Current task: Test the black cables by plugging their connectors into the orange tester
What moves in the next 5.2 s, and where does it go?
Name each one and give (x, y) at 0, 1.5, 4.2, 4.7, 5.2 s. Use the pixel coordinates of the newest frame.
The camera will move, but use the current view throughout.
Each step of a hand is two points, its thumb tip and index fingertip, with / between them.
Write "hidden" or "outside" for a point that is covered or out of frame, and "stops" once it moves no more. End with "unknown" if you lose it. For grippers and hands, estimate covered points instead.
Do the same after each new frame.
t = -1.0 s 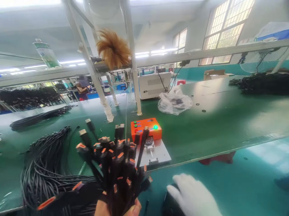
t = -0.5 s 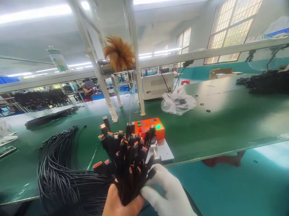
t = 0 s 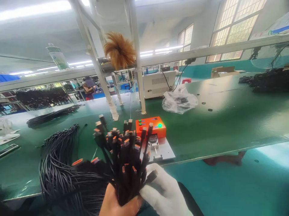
bundle of black cables: hidden (108, 158) hidden hidden (123, 161)
right hand: (140, 184)/(142, 193) (158, 176)/(154, 178) (160, 158)/(154, 165) (159, 158)/(153, 165) (184, 174)/(184, 178)

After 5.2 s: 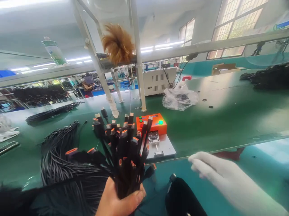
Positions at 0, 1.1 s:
left hand: (142, 192)/(141, 188) (147, 192)/(145, 178)
right hand: (185, 169)/(185, 173) (154, 182)/(152, 184)

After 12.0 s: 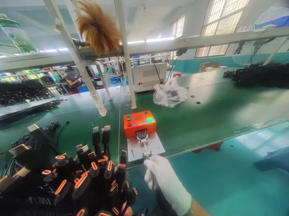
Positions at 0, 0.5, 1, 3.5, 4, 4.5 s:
bundle of black cables: hidden hidden (109, 172) hidden hidden (114, 163)
right hand: (147, 161)/(147, 166) (145, 158)/(145, 163) (164, 168)/(165, 172) (145, 159)/(146, 167) unknown

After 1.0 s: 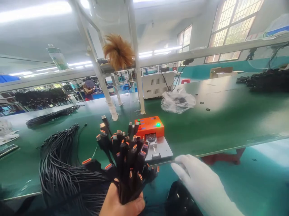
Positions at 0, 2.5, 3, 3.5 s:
bundle of black cables: (126, 163) hidden hidden (130, 157)
right hand: (172, 167)/(173, 171) (155, 158)/(156, 165) unknown

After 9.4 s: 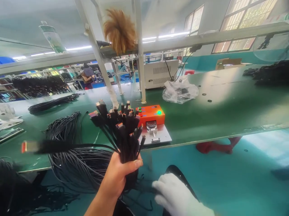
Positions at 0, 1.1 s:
bundle of black cables: (124, 135) (127, 143)
left hand: (142, 161)/(140, 159) (146, 165)/(143, 165)
right hand: (158, 193)/(156, 191) (178, 145)/(170, 150)

